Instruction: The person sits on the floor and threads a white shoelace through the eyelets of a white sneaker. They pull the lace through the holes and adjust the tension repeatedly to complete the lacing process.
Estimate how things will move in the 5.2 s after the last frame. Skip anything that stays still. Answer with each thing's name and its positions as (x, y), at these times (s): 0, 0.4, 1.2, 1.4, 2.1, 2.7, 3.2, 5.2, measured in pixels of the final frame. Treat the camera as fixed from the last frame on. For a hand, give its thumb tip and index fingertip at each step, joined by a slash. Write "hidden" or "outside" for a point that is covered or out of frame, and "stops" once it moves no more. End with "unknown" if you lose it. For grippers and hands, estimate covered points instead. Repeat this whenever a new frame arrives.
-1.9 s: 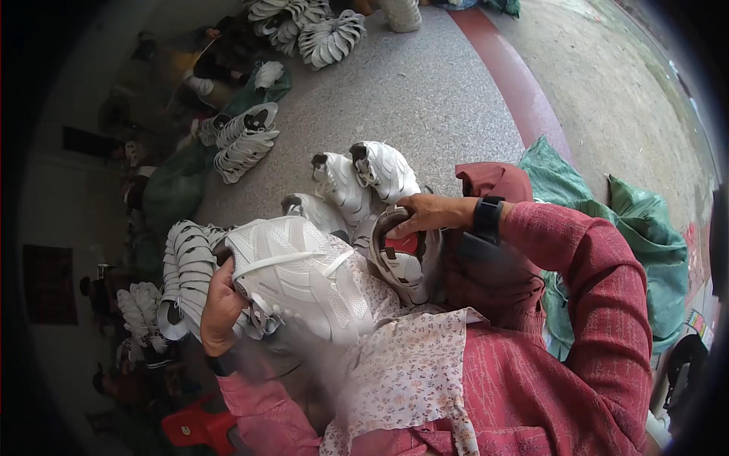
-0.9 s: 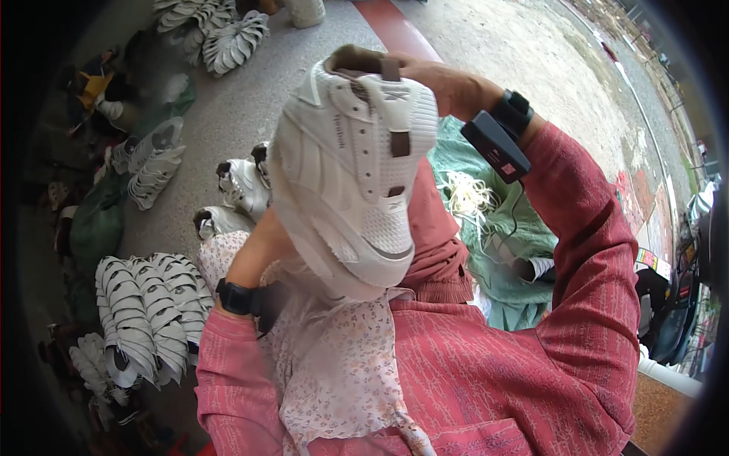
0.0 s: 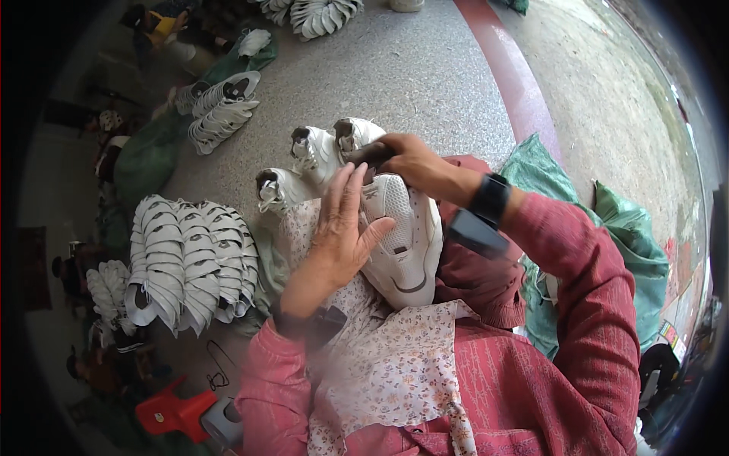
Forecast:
flat white shoelace: hidden hidden hidden hidden (541, 245) (523, 239) (538, 228) (412, 232)
left hand: (390, 222)/(355, 167) (395, 215)/(353, 158) (362, 190)/(359, 162) (366, 194)/(361, 168) (377, 227)/(355, 176) (407, 249)/(400, 190) (418, 252)/(406, 192) (192, 266)/(196, 253)
right hand: (369, 163)/(367, 158) (392, 132)/(395, 163) (396, 144)/(391, 164) (391, 165)/(390, 177) (555, 237)/(552, 235) (522, 247)/(523, 248) (537, 225)/(532, 231) (656, 224)/(655, 215)

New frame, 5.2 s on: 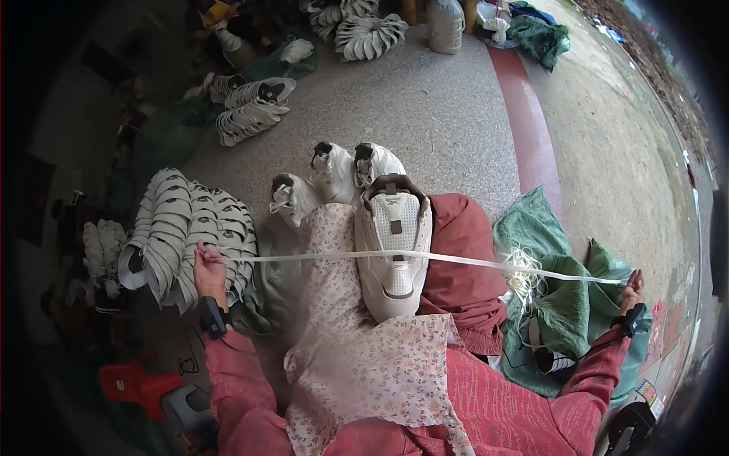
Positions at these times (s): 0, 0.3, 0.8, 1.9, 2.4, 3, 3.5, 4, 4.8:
flat white shoelace: (410, 254) (405, 252) (403, 285) (399, 276) (396, 289) (326, 251) (393, 266) (399, 253) (405, 257)
left hand: (200, 245)/(207, 234) (289, 230)/(304, 219) (377, 286)/(381, 279) (391, 262)/(391, 253) (389, 261)/(388, 252) (205, 244)/(202, 245) (209, 234)/(213, 234) (161, 300)/(165, 302) (386, 243)/(394, 234)
right hand: (645, 280)/(645, 271) (525, 220)/(521, 216) (434, 267)/(433, 264) (418, 262)/(415, 254) (412, 259)/(412, 247) (440, 266)/(432, 247) (586, 301)/(592, 300) (623, 294)/(623, 280) (428, 263)/(427, 260)

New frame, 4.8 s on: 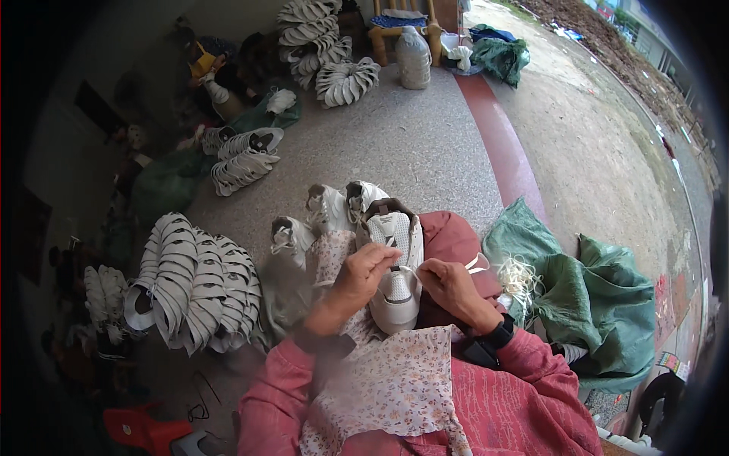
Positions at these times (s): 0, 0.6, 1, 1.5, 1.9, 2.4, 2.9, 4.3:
flat white shoelace: (404, 269) (409, 273) (410, 260) (412, 266) (411, 267) (369, 255) (372, 274) (373, 276)
left hand: (385, 257)/(392, 248) (404, 264)/(409, 260) (406, 261)/(407, 256) (404, 264)/(406, 259) (406, 268)/(410, 262) (249, 215)/(252, 207) (349, 272)/(351, 263) (374, 278)/(379, 258)
right hand: (426, 272)/(425, 270) (414, 272)/(414, 279) (419, 275)/(415, 251) (418, 276)/(420, 259) (416, 276)/(420, 261) (422, 280)/(416, 258) (393, 270)/(393, 262) (401, 267)/(392, 262)

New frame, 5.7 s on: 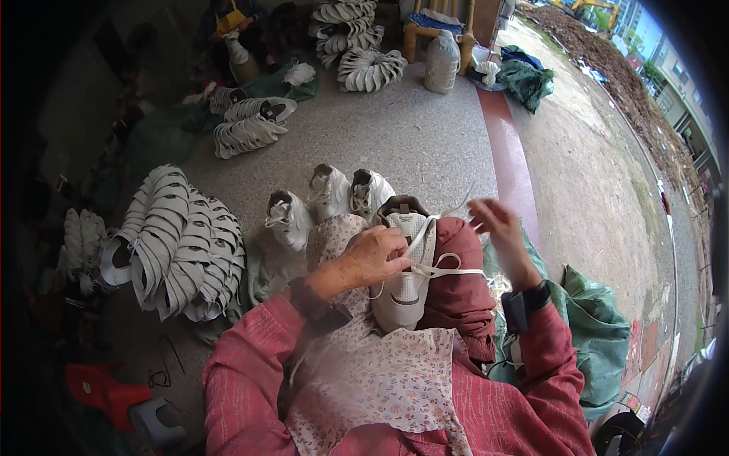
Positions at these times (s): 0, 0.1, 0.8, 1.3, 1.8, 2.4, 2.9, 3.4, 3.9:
flat white shoelace: (424, 267) (422, 268) (420, 269) (419, 269) (418, 269) (400, 283) (412, 278) (421, 276) (429, 272)
left hand: (411, 264)/(399, 256) (410, 262)/(399, 257) (407, 255)/(400, 262) (403, 257)/(396, 265) (379, 212)/(381, 235) (361, 195)/(389, 201) (416, 242)/(426, 235) (420, 245)/(423, 237) (411, 257)/(412, 247)
right hand: (478, 206)/(470, 208) (460, 231)/(454, 232) (542, 246)/(533, 253) (545, 248)/(540, 238) (552, 235)/(546, 228) (472, 229)/(470, 224) (429, 237)/(423, 228) (428, 238)/(424, 236) (434, 209)/(429, 208)

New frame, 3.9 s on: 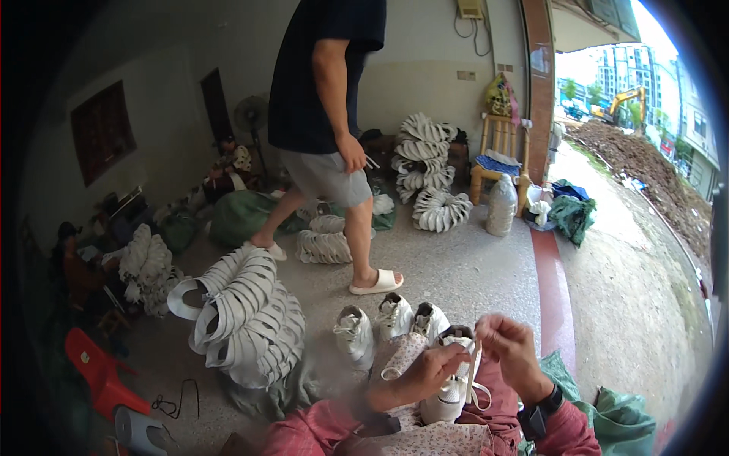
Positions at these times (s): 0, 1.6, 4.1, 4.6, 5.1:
flat white shoelace: (474, 370) hidden hidden hidden (546, 302)
left hand: (463, 361)/(464, 355) (441, 381)/(447, 375) (435, 412)/(454, 396) (455, 381)/(462, 353) (469, 385)/(475, 376)

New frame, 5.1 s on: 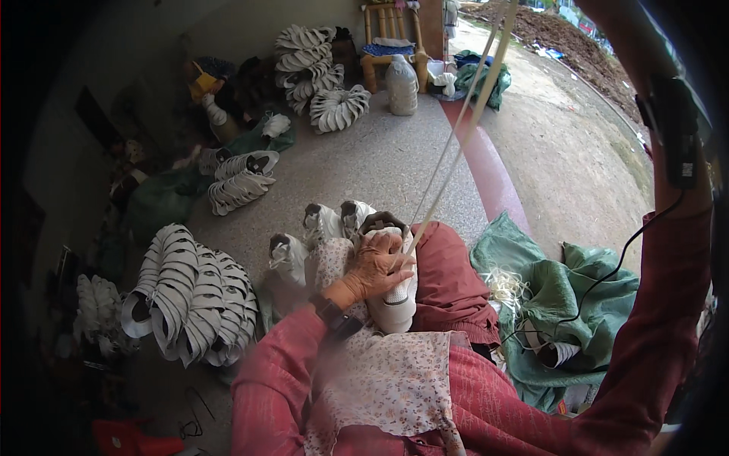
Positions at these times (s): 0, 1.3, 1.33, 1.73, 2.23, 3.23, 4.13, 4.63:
white sneaker with brown tongue loops: (388, 274) (385, 262) (386, 262) (388, 260) (387, 234) (388, 265) stops
flat white shoelace: (453, 154) (386, 240) (386, 240) (394, 245) (480, 307) (406, 272) (398, 267) (398, 263)
left hand: (411, 274)/(413, 262) (371, 172)/(373, 200) (369, 172)/(373, 200) (402, 198)/(394, 241) (521, 300)/(481, 297) (349, 290)/(345, 267) (275, 288)/(274, 288) (381, 278)/(379, 266)

